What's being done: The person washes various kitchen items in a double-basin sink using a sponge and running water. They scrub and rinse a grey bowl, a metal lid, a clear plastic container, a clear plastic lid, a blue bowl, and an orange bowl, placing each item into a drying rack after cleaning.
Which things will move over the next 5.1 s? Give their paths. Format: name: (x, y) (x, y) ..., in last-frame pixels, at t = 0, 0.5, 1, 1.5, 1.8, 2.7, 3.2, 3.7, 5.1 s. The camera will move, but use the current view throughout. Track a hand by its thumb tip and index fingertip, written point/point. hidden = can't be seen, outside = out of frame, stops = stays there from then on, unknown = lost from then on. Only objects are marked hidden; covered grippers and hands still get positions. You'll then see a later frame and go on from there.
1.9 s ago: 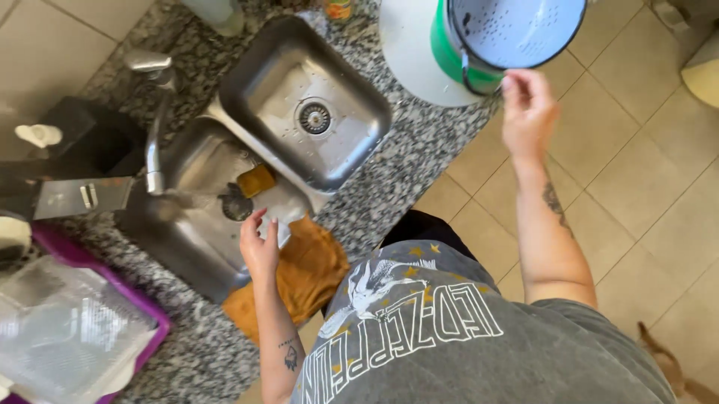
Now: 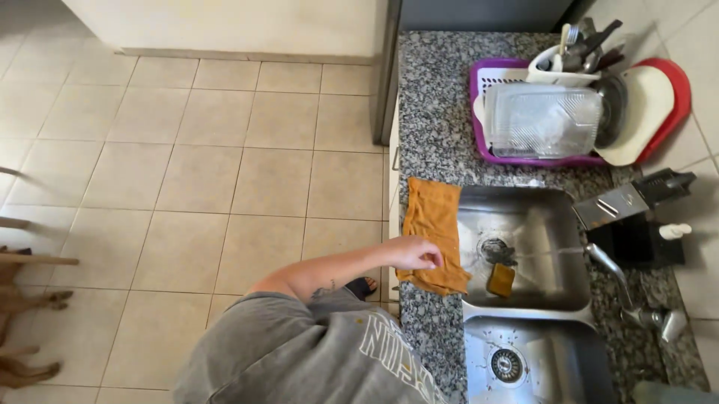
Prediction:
blue plastic strainer ring: hidden (441, 192) (336, 123) (337, 82) (368, 84) (373, 74) (370, 91) (380, 99) (359, 61)
orange plastic citrus juicer: hidden (414, 183) (321, 81) (303, 60) stops
yellow sponge: (501, 279) (501, 279) (501, 279) (381, 125) (386, 74) (378, 76) (373, 78) hidden (382, 96)
left hand: (433, 271)/(437, 268) (424, 169)/(431, 160) (328, 102)/(331, 100) (325, 75)/(327, 65) (364, 53)/(373, 68) (373, 81)/(377, 62) (362, 57)/(370, 72) (376, 65)/(385, 79) (334, 51)/(336, 51)

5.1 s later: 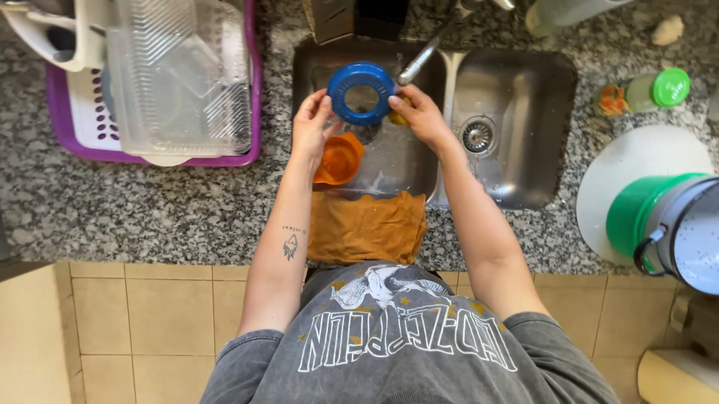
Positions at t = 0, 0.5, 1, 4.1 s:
blue plastic strainer ring: (362, 93) (375, 96) (383, 91) hidden
yellow sponge: (398, 114) hidden hidden (386, 106)
clear ribbed plastic container: (182, 76) (182, 76) (182, 76) (147, 116)
left hand: (331, 97)/(329, 92) (354, 101)/(355, 99) (354, 96)/(356, 93) (151, 112)/(81, 105)
right hand: (391, 98)/(391, 93) (399, 94)/(405, 92) (415, 87)/(420, 81) (379, 98)/(390, 92)

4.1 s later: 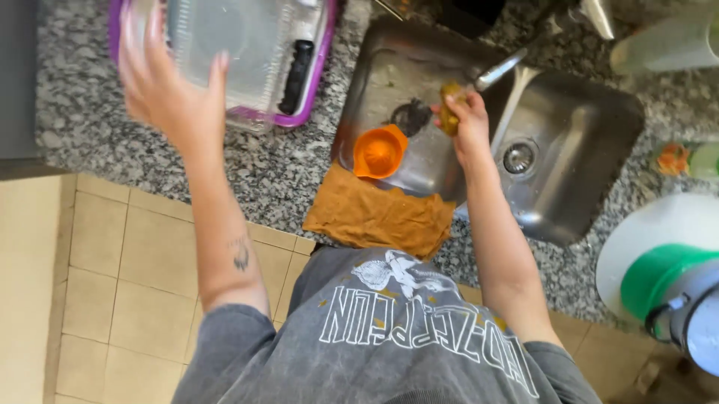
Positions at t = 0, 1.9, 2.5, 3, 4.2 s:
orange plastic citrus juicer: (379, 153) (379, 153) (379, 153) (379, 153) (416, 128)
yellow sponge: (451, 108) (456, 164) outside (474, 10) (476, 63)
clear ribbed plastic container: (225, 56) hidden outside stops
right hand: (447, 98)/(458, 96) (462, 160)/(468, 156) outside outside (447, 91)/(453, 93)

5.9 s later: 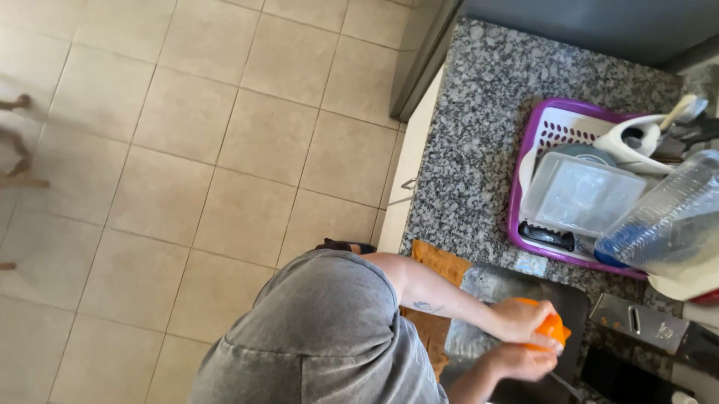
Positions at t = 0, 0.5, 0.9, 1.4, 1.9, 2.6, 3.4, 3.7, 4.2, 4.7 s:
orange plastic citrus juicer: (544, 328) (522, 346) (546, 363) (536, 321) (535, 317) (546, 367) (555, 385) (557, 384) (557, 388) (543, 388)
steel wool scourer: (503, 335) (503, 335) (503, 335) (503, 335) (491, 324) hidden hidden (554, 389) (564, 398) outside
left hand: (564, 350)/(552, 320) (544, 351)/(538, 324) (551, 369)/(558, 339) (511, 311)/(516, 287) (516, 292)/(513, 283) (555, 362)/(534, 353) (540, 346)/(530, 350) (541, 345)/(532, 350) (541, 349)/(531, 352) (526, 340)/(522, 347)

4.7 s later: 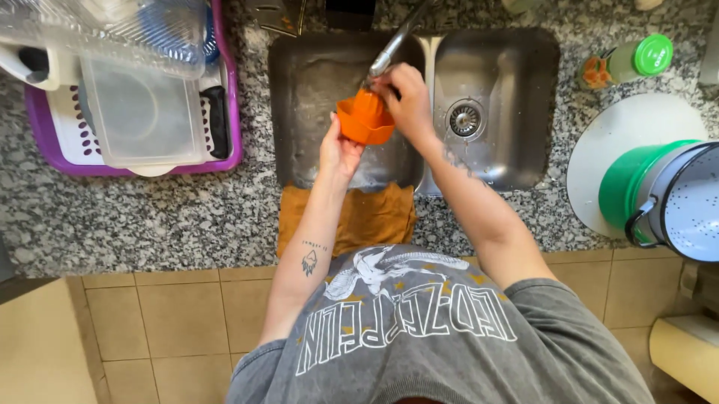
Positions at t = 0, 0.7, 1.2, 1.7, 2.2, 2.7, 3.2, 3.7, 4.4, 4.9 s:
orange plastic citrus juicer: (365, 118) (361, 104) (368, 112) (372, 90) (373, 102) (332, 99) (352, 113) (358, 128) (363, 155) (356, 156)
steel wool scourer: (376, 84) (378, 80) (376, 88) (386, 125) (380, 128) (376, 131) (358, 74) (369, 107) (373, 135) (365, 138)
left hand: (332, 117)/(345, 111) (361, 114)/(345, 101) (368, 134)/(341, 100) (373, 110)/(351, 72) (350, 71)/(344, 69) (325, 112)/(323, 106) (366, 128)/(362, 107) (370, 135)/(363, 114) (381, 160)/(372, 135) (370, 163)/(357, 141)
right hand: (378, 95)/(383, 98) (376, 88)/(377, 81) (374, 83)/(375, 84) (391, 72)/(381, 89) (393, 82)/(383, 82) (379, 138)/(375, 132) (359, 75)/(357, 65) (370, 104)/(362, 93) (375, 129)/(371, 124) (363, 142)/(363, 139)

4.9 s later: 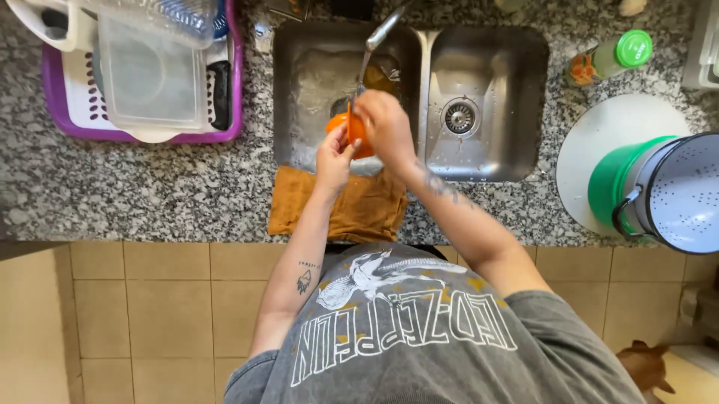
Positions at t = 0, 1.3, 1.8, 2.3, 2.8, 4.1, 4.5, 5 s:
orange plastic citrus juicer: (349, 134) (345, 136) (350, 118) (336, 118) (342, 115) (336, 125) (341, 120) (345, 130)
steel wool scourer: (356, 103) (354, 110) (356, 107) (358, 103) (325, 123) (315, 138) (371, 129) (361, 103)
left hand: (362, 140)/(351, 119) (349, 154)/(350, 131) (345, 154)/(346, 134) (340, 145)/(330, 115) (352, 150)/(340, 122) (344, 154)/(338, 124) (348, 157)/(332, 141) (341, 145)/(336, 114)
right hand: (355, 113)/(356, 109) (362, 106)/(361, 108) (370, 96)/(357, 101) (365, 86)/(360, 89) (338, 117)/(335, 121) (334, 128)/(332, 133) (372, 112)/(371, 107) (364, 94)/(367, 95)

